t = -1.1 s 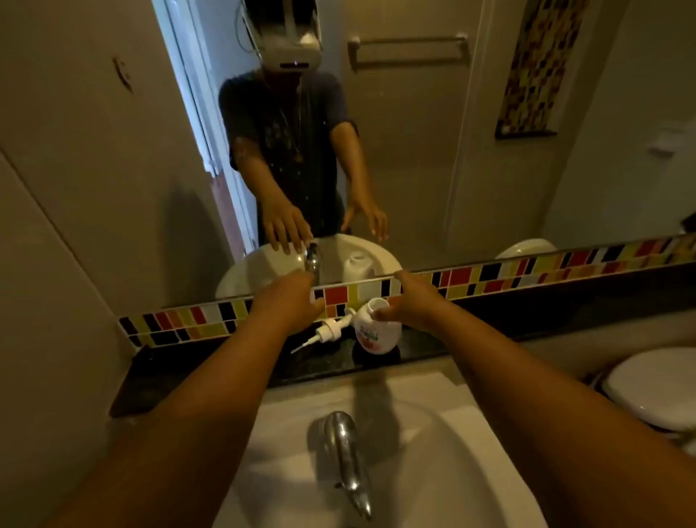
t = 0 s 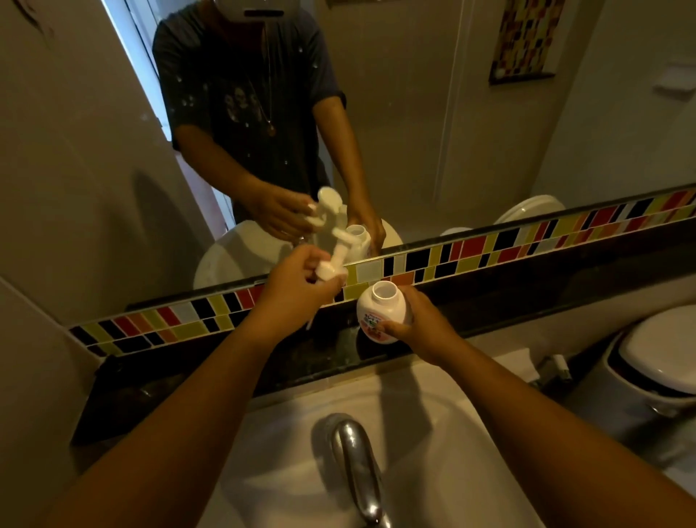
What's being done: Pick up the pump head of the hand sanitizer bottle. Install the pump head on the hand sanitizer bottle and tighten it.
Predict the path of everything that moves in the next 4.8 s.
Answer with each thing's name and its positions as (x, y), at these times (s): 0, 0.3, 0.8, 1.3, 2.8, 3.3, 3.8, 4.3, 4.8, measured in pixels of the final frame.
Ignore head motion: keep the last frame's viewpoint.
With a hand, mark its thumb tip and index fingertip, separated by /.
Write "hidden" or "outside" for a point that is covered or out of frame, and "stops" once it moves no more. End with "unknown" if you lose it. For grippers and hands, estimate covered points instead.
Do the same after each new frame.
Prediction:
white pump head: (333, 266) (354, 227) (386, 270) (386, 281) (385, 284) (384, 284) (381, 282) (371, 289) (349, 294)
white sanitizer bottle with pink label: (382, 315) (381, 314) (384, 315) (382, 318) (386, 320) (388, 320) (384, 318) (375, 322) (353, 328)
left hand: (346, 277)/(335, 259) (365, 239)/(348, 227) (393, 289)/(377, 269) (384, 298)/(382, 268) (379, 306)/(370, 285) (400, 301)/(380, 273) (397, 300)/(379, 272) (381, 326)/(363, 288) (355, 329)/(341, 296)
right hand: (376, 325)/(387, 289) (375, 326)/(386, 291) (377, 324)/(387, 290) (375, 323)/(387, 290) (382, 328)/(387, 290) (380, 326)/(383, 291) (385, 327)/(378, 290) (380, 335)/(368, 286) (354, 290)/(344, 266)

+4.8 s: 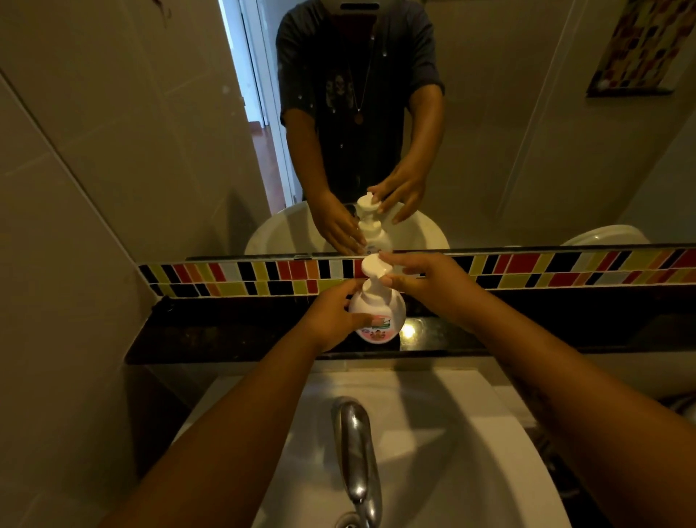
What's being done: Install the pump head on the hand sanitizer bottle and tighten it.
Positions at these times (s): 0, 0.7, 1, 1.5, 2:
white pump head: (377, 281) (375, 279) (375, 278) (375, 277) (352, 272)
white sanitizer bottle with pink label: (377, 317) (375, 315) (375, 315) (372, 314) (353, 309)
left hand: (379, 318)/(372, 284) (377, 317)/(373, 284) (378, 317)/(373, 284) (375, 317)/(366, 285) (352, 311)/(339, 283)
right hand: (383, 278)/(379, 255) (379, 280)/(383, 258) (380, 281)/(383, 256) (365, 300)/(373, 276) (357, 308)/(363, 277)

